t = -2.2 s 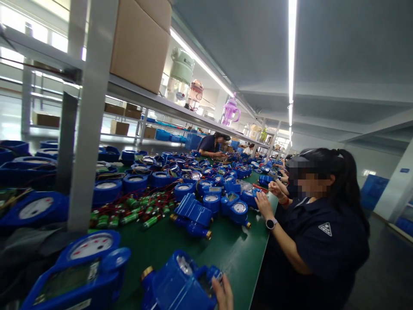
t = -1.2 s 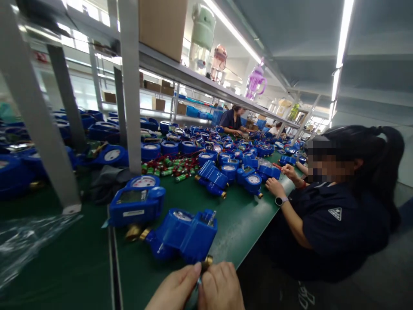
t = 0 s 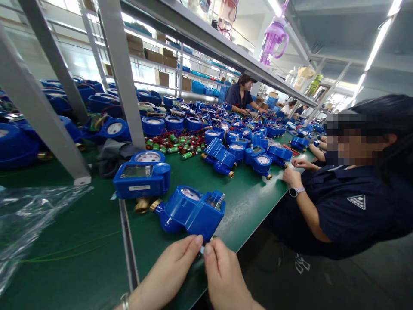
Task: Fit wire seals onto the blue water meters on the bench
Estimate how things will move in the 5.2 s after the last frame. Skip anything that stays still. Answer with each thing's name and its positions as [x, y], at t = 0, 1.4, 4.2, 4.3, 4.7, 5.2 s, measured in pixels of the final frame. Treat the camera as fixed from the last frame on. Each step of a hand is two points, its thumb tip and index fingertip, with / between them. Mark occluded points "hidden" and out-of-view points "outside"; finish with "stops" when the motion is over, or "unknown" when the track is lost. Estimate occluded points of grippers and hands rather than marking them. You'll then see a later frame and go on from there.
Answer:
blue water meter: [189, 212] [188, 226] [194, 219] stops
light blue seal with green wire: [203, 250] hidden [163, 222] stops
light blue seal with green wire: hidden hidden hidden outside [220, 264] hidden
left hand: [205, 238]/[206, 255] [201, 259]/[177, 224] unknown
right hand: [208, 250]/[202, 261] [224, 218]/[220, 205] unknown

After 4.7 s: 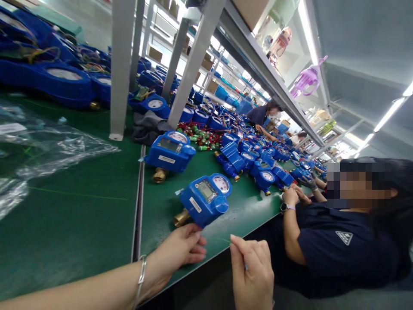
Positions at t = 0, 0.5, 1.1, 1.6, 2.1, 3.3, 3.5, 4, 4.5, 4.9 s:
light blue seal with green wire: [224, 241] hidden hidden [213, 231] [208, 262] [213, 254] [212, 254] stops
left hand: [203, 232]/[204, 231] [200, 233]/[203, 233] [200, 233]/[203, 233] [184, 258]/[182, 267] [200, 300]/outside [206, 254]/[207, 263] [206, 255]/[206, 264] [203, 245]/[205, 251] [201, 245]/[204, 250] [204, 248]/[210, 242]
right hand: [234, 249]/[231, 237] [228, 240]/[221, 228] [224, 242]/[218, 229] [213, 238]/[211, 226] [218, 250]/[217, 248] [215, 263]/[220, 247] [212, 266]/[219, 247] [208, 269]/[222, 242] [209, 265]/[223, 241] [205, 265]/[224, 241]

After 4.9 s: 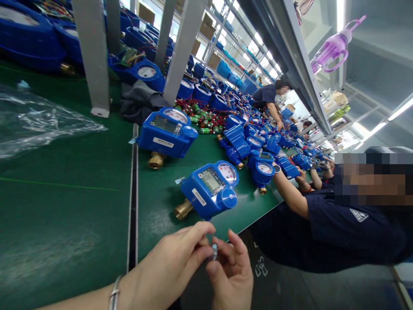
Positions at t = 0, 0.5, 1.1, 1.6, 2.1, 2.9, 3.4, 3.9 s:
light blue seal with green wire: [214, 251] [213, 245] [214, 250] hidden hidden hidden hidden [208, 242]
left hand: [209, 246]/[216, 238] [217, 248]/[215, 257] [213, 244]/[206, 265] [212, 246]/[202, 271] [211, 244]/[201, 268] [210, 237]/[203, 257] [208, 234]/[202, 254] [209, 234]/[199, 249]
right hand: [211, 264]/[230, 235] [203, 274]/[229, 241] [212, 261]/[205, 255] [212, 259]/[201, 264] [207, 258]/[198, 261] [205, 255]/[205, 241] [205, 253]/[202, 242] unknown

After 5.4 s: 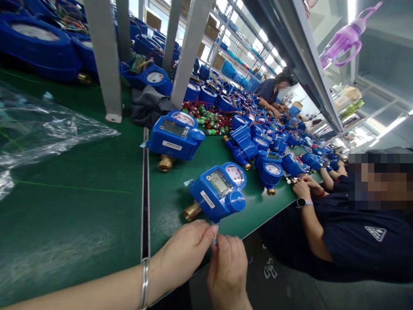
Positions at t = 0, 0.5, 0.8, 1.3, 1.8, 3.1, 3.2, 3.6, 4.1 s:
light blue seal with green wire: [187, 183] [187, 183] [187, 183] [187, 183] [187, 183] [187, 183] [187, 183] [178, 190] [179, 201]
light blue seal with green wire: [214, 241] [216, 237] [217, 235] [217, 231] [216, 229] [216, 228] [215, 229] [217, 229] [223, 224]
left hand: [217, 225]/[214, 245] [218, 221]/[217, 236] [220, 220]/[213, 244] [219, 218]/[216, 241] [216, 219]/[216, 238] [216, 223]/[209, 244] [216, 226]/[208, 248] [212, 249]/[194, 275] [157, 152]/[145, 124]
right hand: [216, 248]/[213, 238] [217, 235]/[211, 241] [219, 243]/[217, 233] [219, 236]/[214, 245] unknown

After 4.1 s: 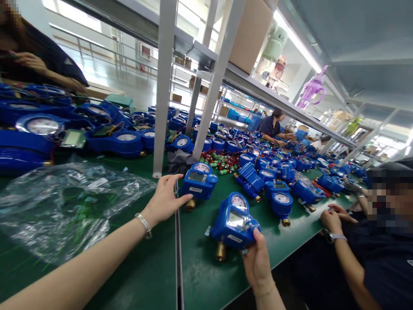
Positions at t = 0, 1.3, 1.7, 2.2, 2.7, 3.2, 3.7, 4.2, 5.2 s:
blue water meter: [234, 223] [223, 186] stops
blue water meter: [197, 183] [181, 201] stops
light blue seal with green wire: hidden hidden hidden hidden [128, 270] [80, 240] [182, 270] [263, 294] [185, 244]
left hand: [192, 195]/[184, 177] [163, 214]/[168, 193] outside/[129, 309] [87, 288]/[114, 265] [89, 284]/[90, 241] [63, 275]/[74, 264] [73, 266]/[79, 255] [191, 307]/[201, 282] [187, 227]/[189, 235]
right hand: [256, 229]/[248, 222] [229, 201]/[237, 190] [145, 258]/[139, 251] [106, 284]/[106, 300] [145, 283]/[144, 299] [102, 208]/[100, 214] unknown

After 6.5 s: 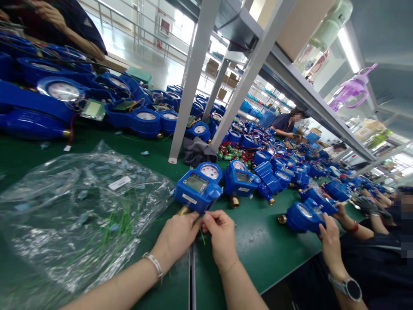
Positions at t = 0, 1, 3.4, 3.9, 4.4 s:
light blue seal with green wire: [203, 234] [218, 210] [212, 231] stops
left hand: [201, 219]/[199, 227] [190, 281]/[187, 290] [202, 236]/[202, 242] [203, 236]/[204, 242] [210, 235]/[209, 228]
right hand: [206, 216]/[205, 218] [223, 215]/[221, 206] unknown

